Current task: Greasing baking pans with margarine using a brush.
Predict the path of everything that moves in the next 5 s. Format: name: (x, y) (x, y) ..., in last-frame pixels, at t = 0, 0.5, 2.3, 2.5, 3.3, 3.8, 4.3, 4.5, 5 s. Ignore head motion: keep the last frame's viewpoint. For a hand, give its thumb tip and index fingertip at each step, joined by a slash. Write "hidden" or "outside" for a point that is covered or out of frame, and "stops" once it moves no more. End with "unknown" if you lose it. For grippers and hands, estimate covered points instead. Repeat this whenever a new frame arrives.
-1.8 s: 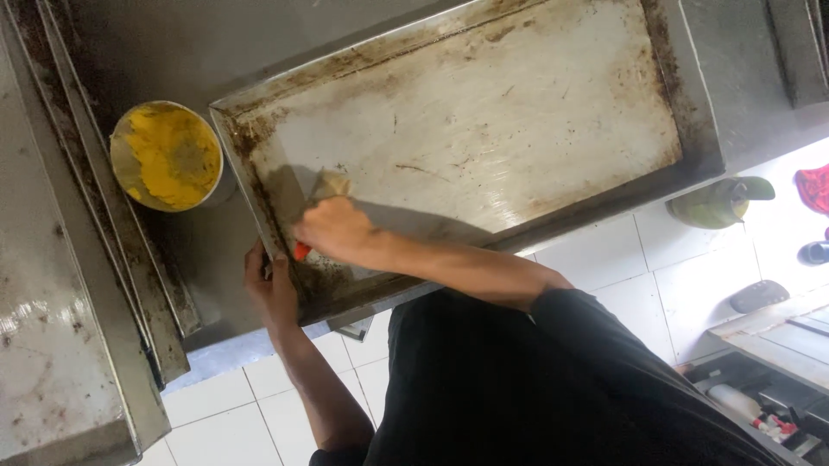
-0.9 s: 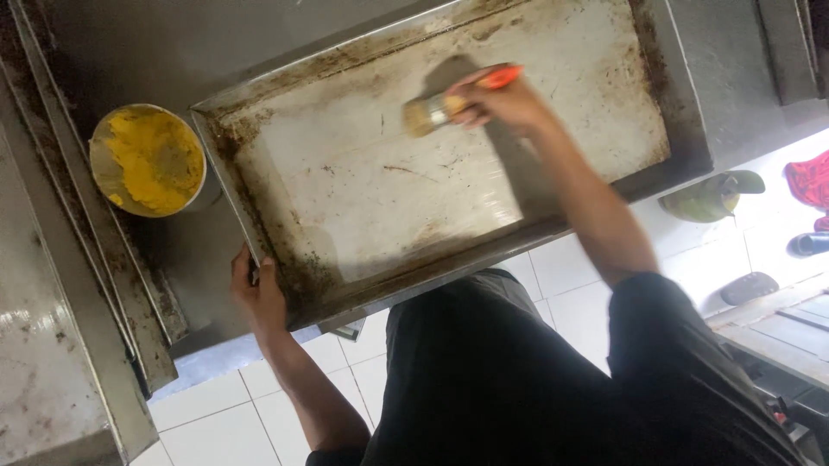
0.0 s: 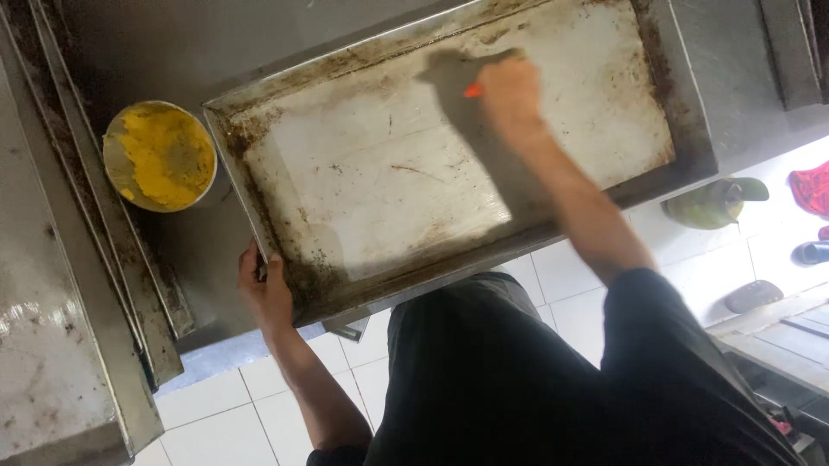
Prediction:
orange-handled pastry brush: (499, 78) (313, 156) hidden (567, 13) (298, 113) (276, 121) (464, 43) (549, 17) (628, 14)
right hand: (491, 93)/(492, 92) (330, 159)/(306, 155) unknown

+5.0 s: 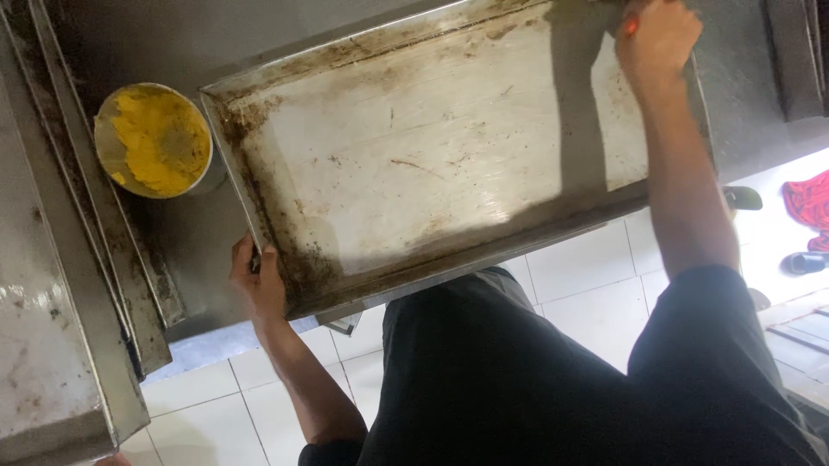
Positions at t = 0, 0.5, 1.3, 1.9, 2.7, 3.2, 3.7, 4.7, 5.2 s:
orange-handled pastry brush: (631, 22) (451, 81) (406, 134) (653, 59) (436, 166) (338, 226) (548, 125) (566, 137) (387, 232)
right hand: (634, 25)/(642, 22) (443, 97)/(450, 98) (405, 141)/(395, 135) (651, 55)/(641, 50) (433, 187)/(441, 188) (346, 246)/(331, 238) (553, 124)/(541, 119) (550, 172)/(565, 162) (397, 252)/(383, 244)

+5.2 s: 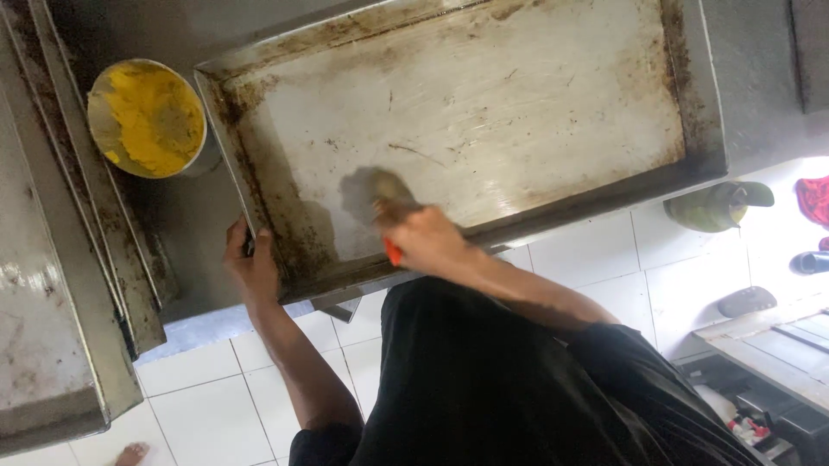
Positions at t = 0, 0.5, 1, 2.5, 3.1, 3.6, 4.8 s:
orange-handled pastry brush: (389, 217) (479, 167) (668, 117) (337, 203) (340, 102) (426, 230) (515, 176)
right hand: (398, 238)/(384, 230) (486, 180)/(465, 175) (664, 123)/(650, 116) (341, 216)/(330, 217) (361, 106)/(330, 107) (440, 236)/(424, 242) (513, 187)/(500, 187)

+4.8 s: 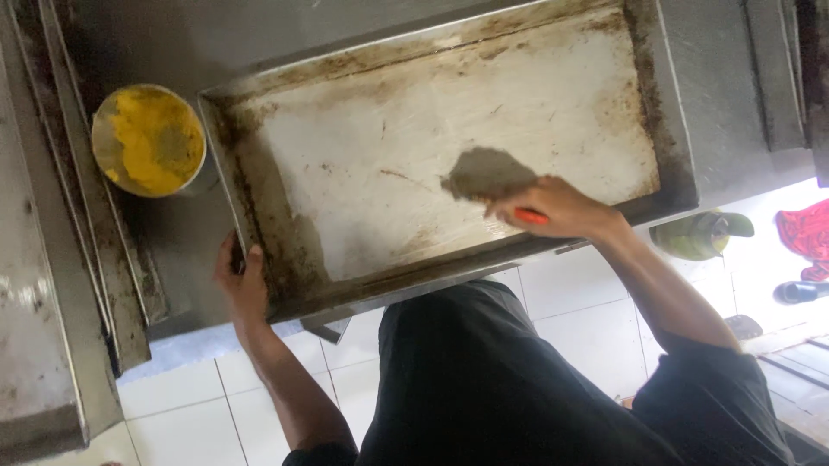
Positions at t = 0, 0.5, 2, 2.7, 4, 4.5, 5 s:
orange-handled pastry brush: (505, 206) (535, 153) (643, 78) (391, 87) (636, 98) (382, 163) (313, 214)
right hand: (502, 216)/(490, 215) (543, 164)/(524, 169) (643, 79)/(628, 79) (377, 109)/(385, 108) (625, 112)/(623, 97) (379, 183)/(376, 176) (313, 227)/(296, 215)

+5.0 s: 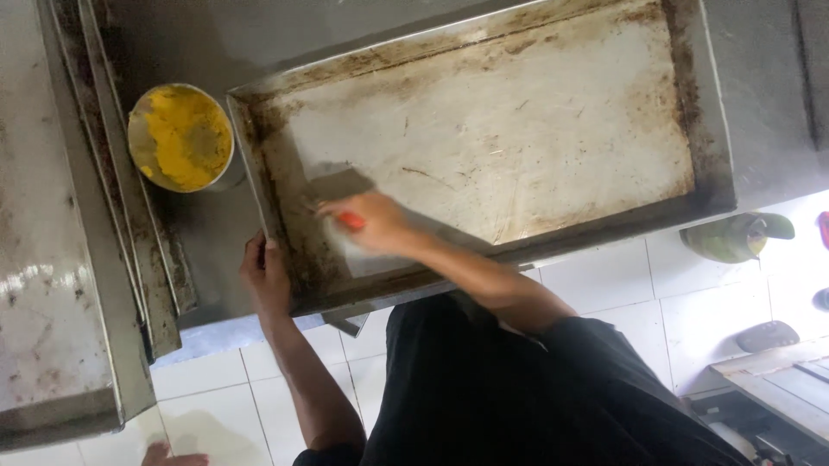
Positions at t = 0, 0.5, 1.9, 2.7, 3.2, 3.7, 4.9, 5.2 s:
orange-handled pastry brush: (334, 214) (644, 133) (555, 202) (505, 233) (400, 274) (650, 207) (353, 269) (328, 183)
right hand: (334, 226)/(318, 214) (636, 144)/(618, 127) (549, 216)/(530, 197) (500, 250)/(494, 235) (402, 289)/(386, 282) (647, 219)/(634, 202) (361, 281)/(347, 284) (331, 194)/(312, 185)

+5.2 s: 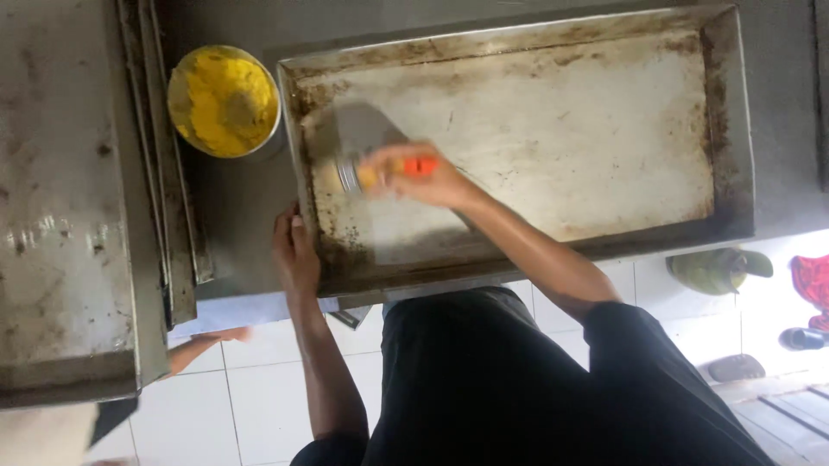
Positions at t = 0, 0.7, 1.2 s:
orange-handled pastry brush: (378, 172) (263, 111) (263, 111)
rectangular metal baking pan: (513, 149) (520, 140) (500, 138)
left hand: (295, 217)/(296, 202) (302, 211)/(295, 194) (309, 261)/(288, 260)
right hand: (378, 184)/(360, 173) (349, 144)/(337, 111) (692, 151)/(723, 129)

